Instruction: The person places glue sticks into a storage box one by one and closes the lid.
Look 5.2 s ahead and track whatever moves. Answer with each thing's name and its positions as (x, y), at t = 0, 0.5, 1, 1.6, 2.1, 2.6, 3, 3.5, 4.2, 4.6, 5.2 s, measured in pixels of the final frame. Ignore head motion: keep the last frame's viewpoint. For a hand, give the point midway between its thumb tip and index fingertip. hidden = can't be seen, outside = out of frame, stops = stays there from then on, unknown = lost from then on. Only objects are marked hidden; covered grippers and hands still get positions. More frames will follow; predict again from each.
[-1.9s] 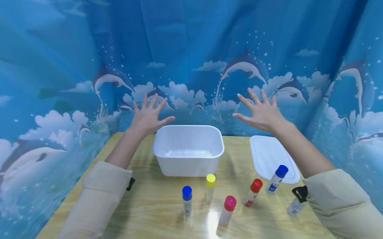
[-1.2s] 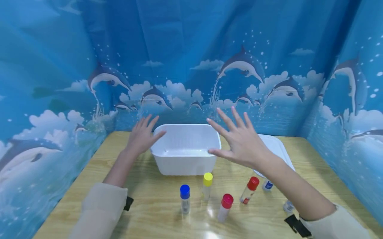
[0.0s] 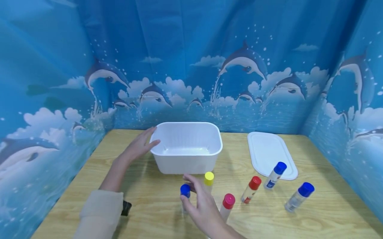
clear glue stick with blue cap: (186, 199) (185, 198) (185, 198) (189, 171) (198, 129) (184, 120) (170, 126) (162, 143) (164, 150) stops
right hand: (181, 185) (182, 188) (180, 188) (187, 155) (199, 110) (182, 103) (167, 113) (159, 136) (160, 146) (159, 146) (162, 137)

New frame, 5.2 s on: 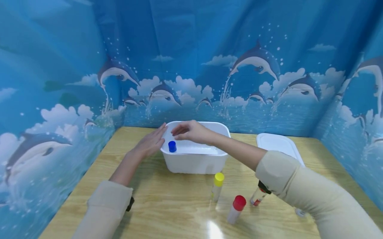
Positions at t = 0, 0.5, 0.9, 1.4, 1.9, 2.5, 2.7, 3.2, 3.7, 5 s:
glue stick with pinkish-red cap: (236, 210) (236, 210) (236, 210) (237, 210) (236, 211) (235, 200) (232, 191) (216, 163) (202, 138) (187, 136)
right hand: (173, 136) (208, 152) (234, 190) (237, 201) (236, 201) (235, 188) (232, 180) (217, 147) (201, 123) (184, 125)

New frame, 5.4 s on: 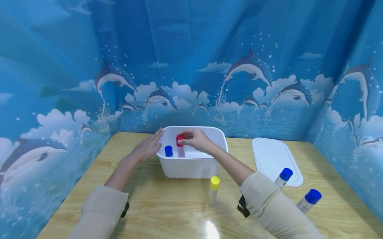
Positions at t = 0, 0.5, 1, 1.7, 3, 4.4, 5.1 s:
right hand: (177, 139) (177, 147) (179, 147) (179, 148) (181, 142) (211, 179) (208, 179)

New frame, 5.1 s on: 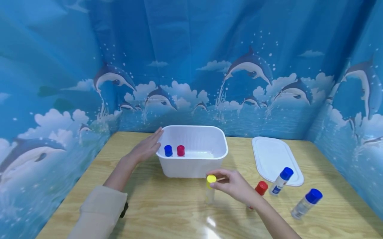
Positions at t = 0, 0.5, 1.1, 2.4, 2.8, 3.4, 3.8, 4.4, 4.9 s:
glue stick with yellow cap: (211, 189) (204, 174) (204, 143) (195, 150) stops
right hand: (207, 179) (201, 163) (203, 129) (192, 147) (192, 150) (192, 149) (192, 149) (206, 137) (248, 157)

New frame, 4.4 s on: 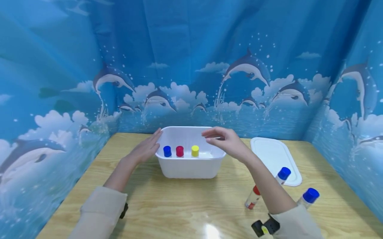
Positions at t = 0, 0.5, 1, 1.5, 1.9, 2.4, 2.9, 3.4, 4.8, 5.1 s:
red-capped glue stick with red label: (253, 197) (253, 197) (253, 197) (259, 194) (257, 193) (249, 184) (245, 174) (242, 157) (208, 148) (208, 150)
right hand: (204, 137) (246, 157) (256, 180) (258, 184) (256, 183) (250, 172) (245, 160) (243, 143) (207, 141) (206, 145)

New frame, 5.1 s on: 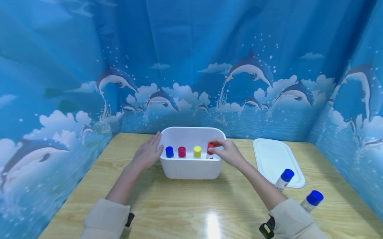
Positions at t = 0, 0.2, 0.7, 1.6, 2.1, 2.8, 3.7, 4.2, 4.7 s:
large clear glue stick with blue cap: (310, 203) (310, 203) (310, 203) (310, 203) (310, 203) (310, 203) (308, 206) (307, 204) (290, 190)
right hand: (208, 146) (208, 148) (208, 150) (208, 151) (209, 150) (269, 149) (311, 192) (310, 191) (292, 176)

